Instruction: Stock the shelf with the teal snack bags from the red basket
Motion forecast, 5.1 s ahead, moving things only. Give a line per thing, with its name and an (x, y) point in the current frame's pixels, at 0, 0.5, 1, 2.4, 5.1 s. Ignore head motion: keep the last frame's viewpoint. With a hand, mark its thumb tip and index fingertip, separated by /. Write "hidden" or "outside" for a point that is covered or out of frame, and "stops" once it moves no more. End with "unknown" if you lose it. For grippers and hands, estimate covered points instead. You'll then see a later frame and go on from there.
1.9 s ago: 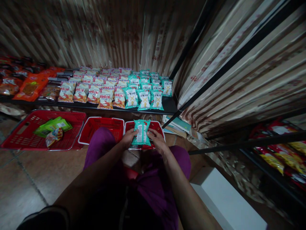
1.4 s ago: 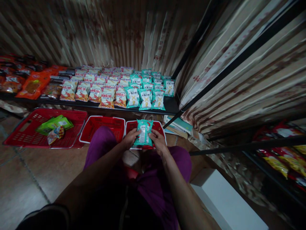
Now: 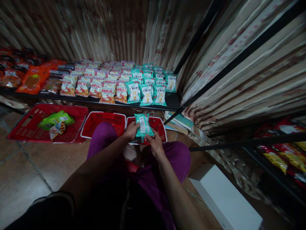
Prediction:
teal snack bag: (143, 127) (142, 127) (142, 128) (142, 132) (151, 133)
right hand: (145, 133)/(149, 128) (147, 137)/(152, 127) (146, 141)/(145, 126) (146, 138)/(148, 132) (159, 123)/(160, 125)

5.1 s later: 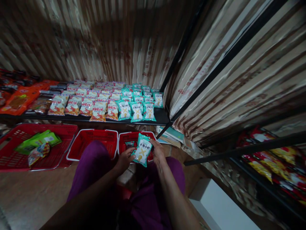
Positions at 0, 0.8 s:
teal snack bag: (142, 149) (155, 134)
left hand: (136, 157)/(137, 149) (149, 140)/(148, 132)
right hand: (150, 139)/(150, 141) (156, 140)/(159, 135)

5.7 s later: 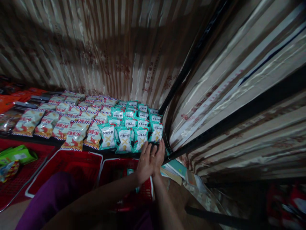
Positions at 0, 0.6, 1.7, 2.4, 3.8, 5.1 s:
right hand: (156, 148)/(159, 141) (146, 148)/(147, 141) (145, 148)/(148, 140) (131, 151)/(133, 143) (138, 144)/(143, 137) (138, 143)/(142, 135)

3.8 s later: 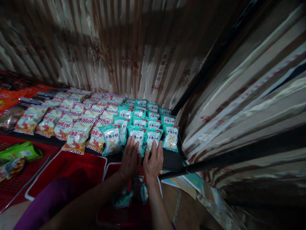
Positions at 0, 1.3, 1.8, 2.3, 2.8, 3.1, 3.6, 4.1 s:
left hand: (139, 155)/(139, 143) (139, 154)/(141, 141) (139, 153)/(140, 141) (136, 155)/(138, 143) (131, 163)/(133, 151) (113, 160)/(113, 148) (114, 153)/(114, 141) (117, 149)/(116, 138)
right hand: (148, 150)/(154, 142) (148, 149)/(153, 140) (145, 151)/(149, 141) (143, 152)/(148, 142) (137, 154)/(141, 143) (126, 156)/(128, 144) (120, 154)/(120, 142) (125, 150)/(130, 139)

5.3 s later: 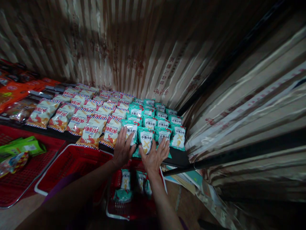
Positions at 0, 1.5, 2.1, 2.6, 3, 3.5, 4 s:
right hand: (141, 145)/(153, 139) (141, 140)/(157, 133) (141, 139)/(156, 132) unknown

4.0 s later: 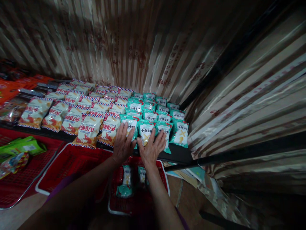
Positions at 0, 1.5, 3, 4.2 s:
left hand: (136, 140)/(135, 128) (133, 144)/(136, 134) (132, 141)/(136, 132) (95, 145)/(94, 134)
right hand: (138, 138)/(154, 129) (142, 147)/(149, 137) (139, 143)/(150, 134) (117, 155)/(118, 143)

